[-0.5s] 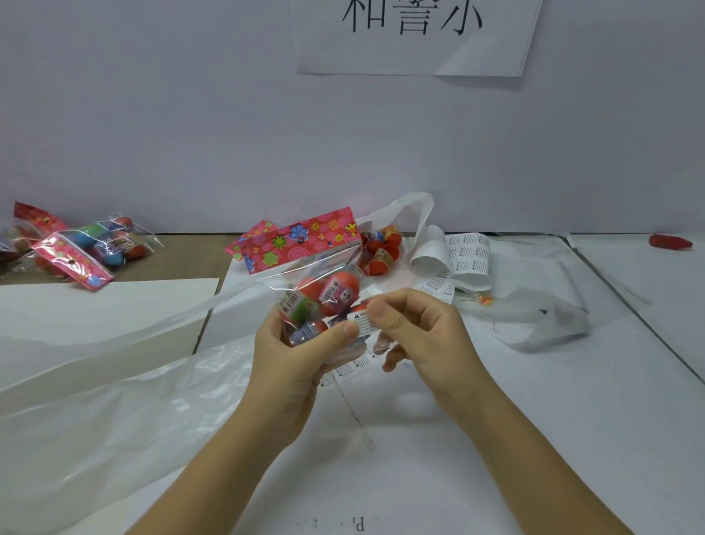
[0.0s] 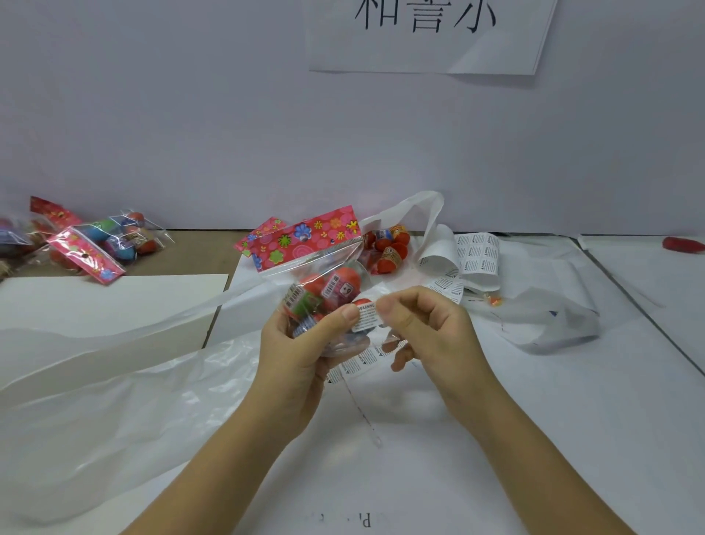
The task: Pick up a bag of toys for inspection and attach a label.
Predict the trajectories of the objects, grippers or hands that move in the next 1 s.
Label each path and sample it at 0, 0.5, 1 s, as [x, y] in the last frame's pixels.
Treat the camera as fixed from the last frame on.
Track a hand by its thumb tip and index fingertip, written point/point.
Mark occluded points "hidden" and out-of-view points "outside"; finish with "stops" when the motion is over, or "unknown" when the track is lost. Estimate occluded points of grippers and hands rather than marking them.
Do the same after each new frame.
clear bag of toy eggs with pink floral header: [318, 285] [322, 284] [330, 303]
small white printed label: [367, 318] [371, 310] [373, 331]
left hand: [358, 319]/[336, 281] [325, 287]/[342, 282] [312, 286]/[334, 278]
right hand: [370, 299]/[371, 310] [355, 330]/[361, 290] [360, 317]/[360, 292]

